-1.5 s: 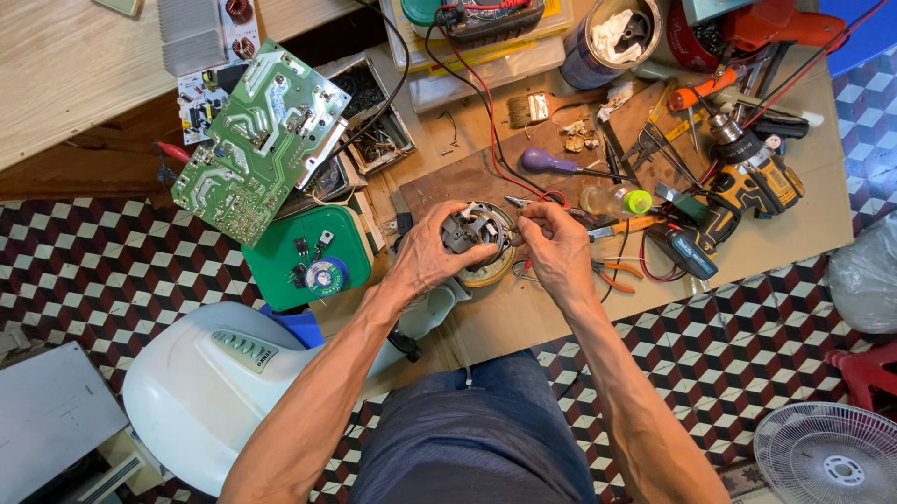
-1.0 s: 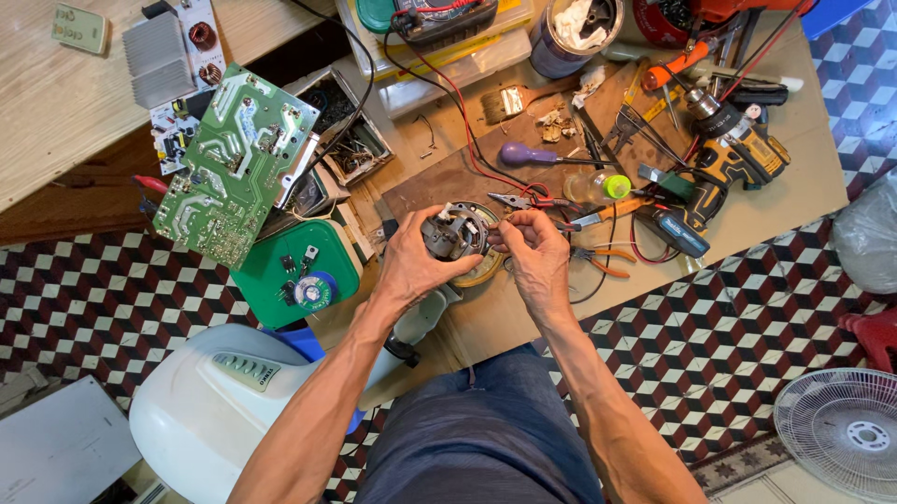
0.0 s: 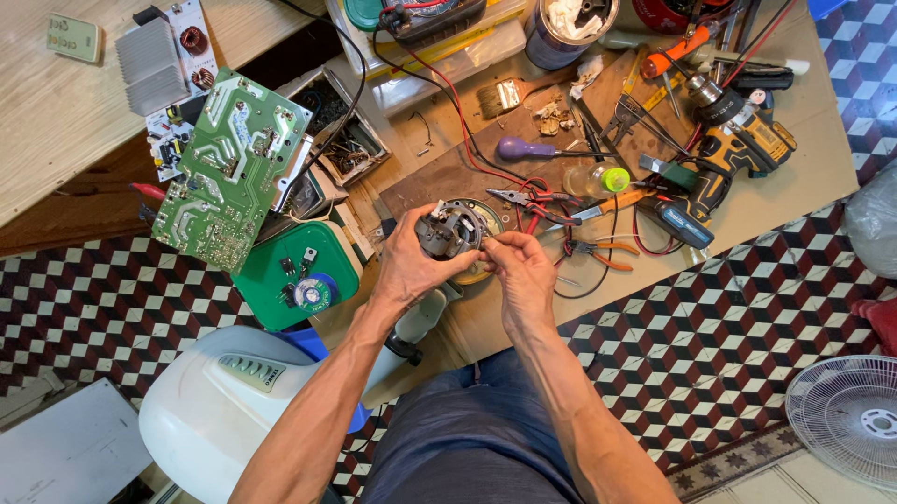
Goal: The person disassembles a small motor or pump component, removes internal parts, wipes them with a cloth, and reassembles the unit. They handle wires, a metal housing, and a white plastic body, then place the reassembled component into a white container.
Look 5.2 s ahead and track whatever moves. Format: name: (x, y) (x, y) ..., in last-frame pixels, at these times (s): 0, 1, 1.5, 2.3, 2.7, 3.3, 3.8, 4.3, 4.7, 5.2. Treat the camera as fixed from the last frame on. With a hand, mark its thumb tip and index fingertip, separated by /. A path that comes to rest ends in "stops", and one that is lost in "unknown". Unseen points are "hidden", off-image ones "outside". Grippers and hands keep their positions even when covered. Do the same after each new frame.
right hand: (492, 243)/(496, 237) (503, 233)/(499, 233) (491, 222)/(491, 225) (480, 241)/(490, 201) (478, 238)/(479, 224) (470, 231)/(469, 228) (463, 240)/(465, 223) (485, 245)/(478, 238) (509, 232)/(468, 253) (492, 213)/(455, 232)

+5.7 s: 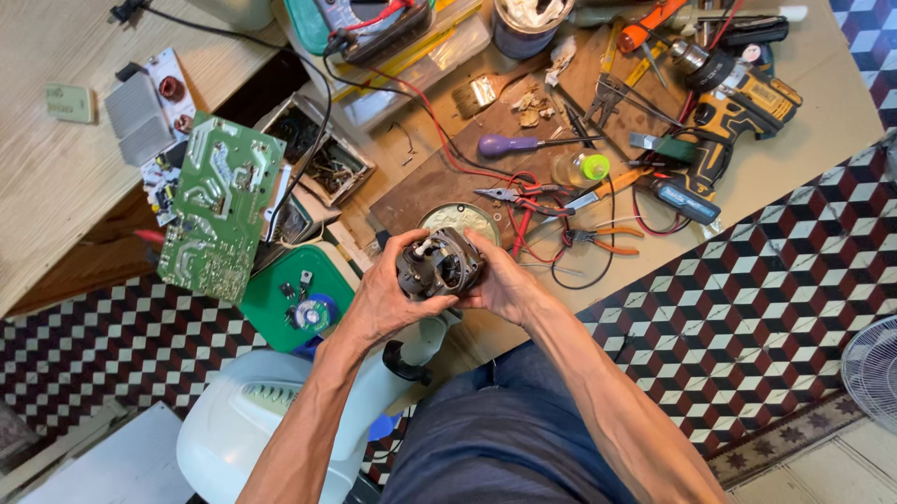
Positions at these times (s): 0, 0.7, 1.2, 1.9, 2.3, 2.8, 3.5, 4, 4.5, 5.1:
fan motor on white pedestal stand: (440, 265) (426, 324) (429, 349) (423, 350) (429, 347) (430, 341) (431, 334) (424, 338) (409, 305) (447, 343)
left hand: (451, 303)/(423, 232) (445, 376)/(405, 296) (436, 405)/(419, 321) (427, 406)/(408, 321) (439, 398)/(409, 320) (437, 395)/(411, 316) (439, 383)/(411, 308) (434, 378)/(405, 309) (359, 263)/(377, 244) (426, 380)/(434, 300)
right hand: (475, 234)/(449, 248) (472, 289)/(433, 302) (475, 314)/(438, 324) (468, 322)/(434, 327) (472, 316)/(438, 323) (473, 310)/(437, 319) (473, 307)/(435, 310) (468, 305)/(422, 312) (455, 297)/(428, 314) (478, 306)/(445, 322)

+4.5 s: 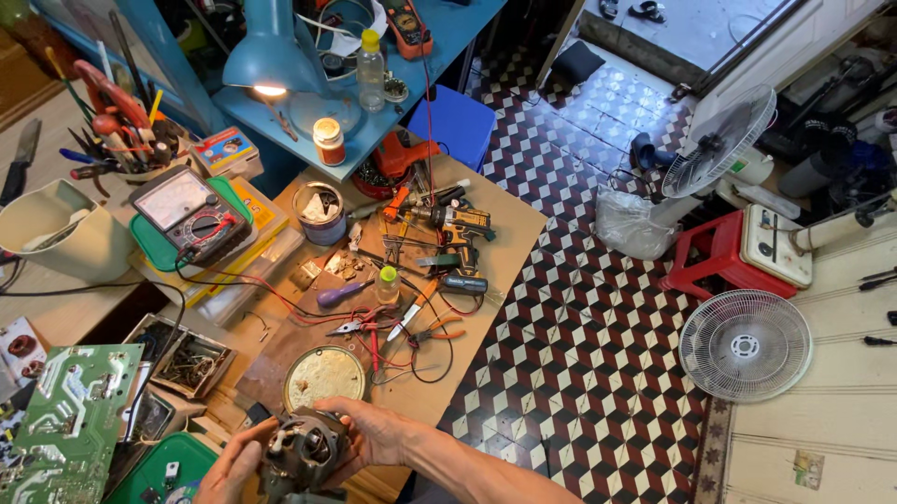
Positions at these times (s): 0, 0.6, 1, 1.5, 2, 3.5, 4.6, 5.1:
fan motor on white pedestal stand: (304, 451) (332, 439) (337, 438) (279, 448) (241, 454) (247, 482) (290, 416) (285, 419)
open blue tin can with white rag: (321, 213) (321, 213) (321, 213) (321, 213) (318, 227) (321, 401) (336, 394) (331, 396)
left hand: (249, 439)/(267, 425) (311, 457)/(313, 413) (315, 434)/(318, 407) (257, 450)/(270, 421) (220, 459)/(233, 428) (212, 482)/(239, 443) (254, 407)/(277, 397) (241, 407)/(271, 409)
right hand: (327, 399)/(317, 438) (345, 393)/(331, 433) (348, 392)/(332, 427) (332, 241)/(336, 250) (341, 235)/(338, 239) (343, 409)/(342, 394) stops

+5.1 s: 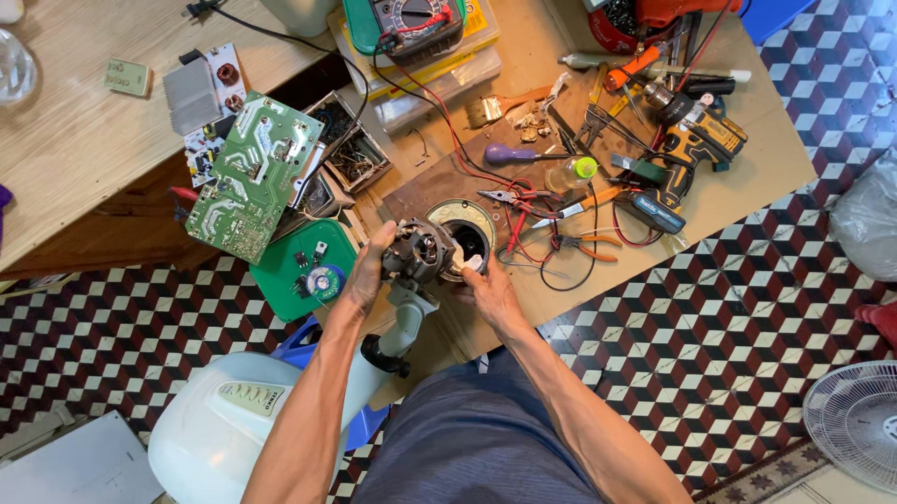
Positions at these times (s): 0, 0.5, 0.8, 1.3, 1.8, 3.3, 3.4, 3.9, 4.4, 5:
fan motor on white pedestal stand: (418, 253) (412, 259) (399, 271) (401, 270) (400, 276) (445, 257) (440, 261) stops
round black plastic cap: (468, 242) (470, 243) (471, 244) (473, 246) (459, 252) (509, 218) (505, 216) stops
left hand: (389, 226)/(406, 232) (380, 235)/(403, 244) (363, 250)/(392, 258) (366, 247)/(396, 250) (360, 255)/(392, 244) (415, 235)/(426, 230) (413, 239)/(427, 235) (408, 234)/(425, 237) (461, 303)/(411, 233) (467, 292)/(406, 227)
right hand: (467, 271)/(472, 246) (469, 255)/(467, 234) (464, 256)/(466, 233) (468, 254)/(476, 234) (452, 260)/(466, 240) (514, 224)/(519, 204) (513, 225)/(518, 201) (476, 268)/(476, 249) (474, 267)/(473, 248) (482, 266)/(477, 247)

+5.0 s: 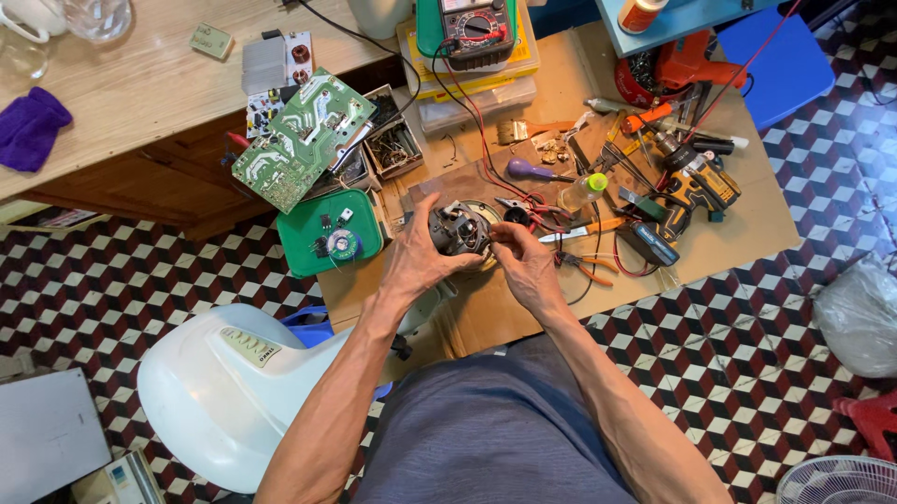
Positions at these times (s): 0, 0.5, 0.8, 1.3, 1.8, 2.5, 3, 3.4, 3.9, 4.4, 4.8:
left hand: (478, 261)/(434, 192) (475, 262)/(435, 208) (478, 262)/(442, 209) (475, 263)/(444, 210) (470, 262)/(436, 211) stops
right hand: (494, 245)/(492, 229) (487, 265)/(481, 203) (486, 265)/(459, 208) (489, 266)/(459, 211) (482, 264)/(454, 217) (486, 244)/(484, 230) (479, 246)/(469, 238) (473, 241)/(470, 233) (493, 237)/(490, 230) (484, 242)/(479, 220) (481, 261)/(464, 204)

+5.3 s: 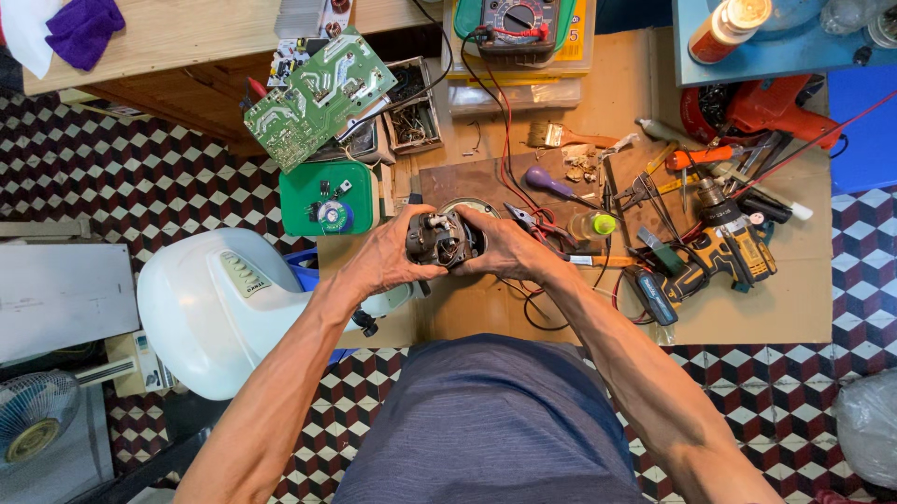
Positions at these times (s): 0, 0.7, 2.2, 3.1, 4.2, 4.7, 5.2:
fan motor on white pedestal stand: (442, 239) (441, 239) (457, 237) (434, 253) (141, 366) (149, 387) (91, 469)
left hand: (440, 274)/(430, 209) (444, 273)/(428, 210) (457, 270)/(464, 198) (359, 348)/(338, 298) (281, 347)/(277, 349) (276, 367)/(270, 354) (79, 489)/(81, 442)
right hand: (458, 275)/(450, 213) (459, 278)/(457, 206) (446, 230)/(478, 234) (410, 254)/(448, 237) outside outside outside/(31, 454)

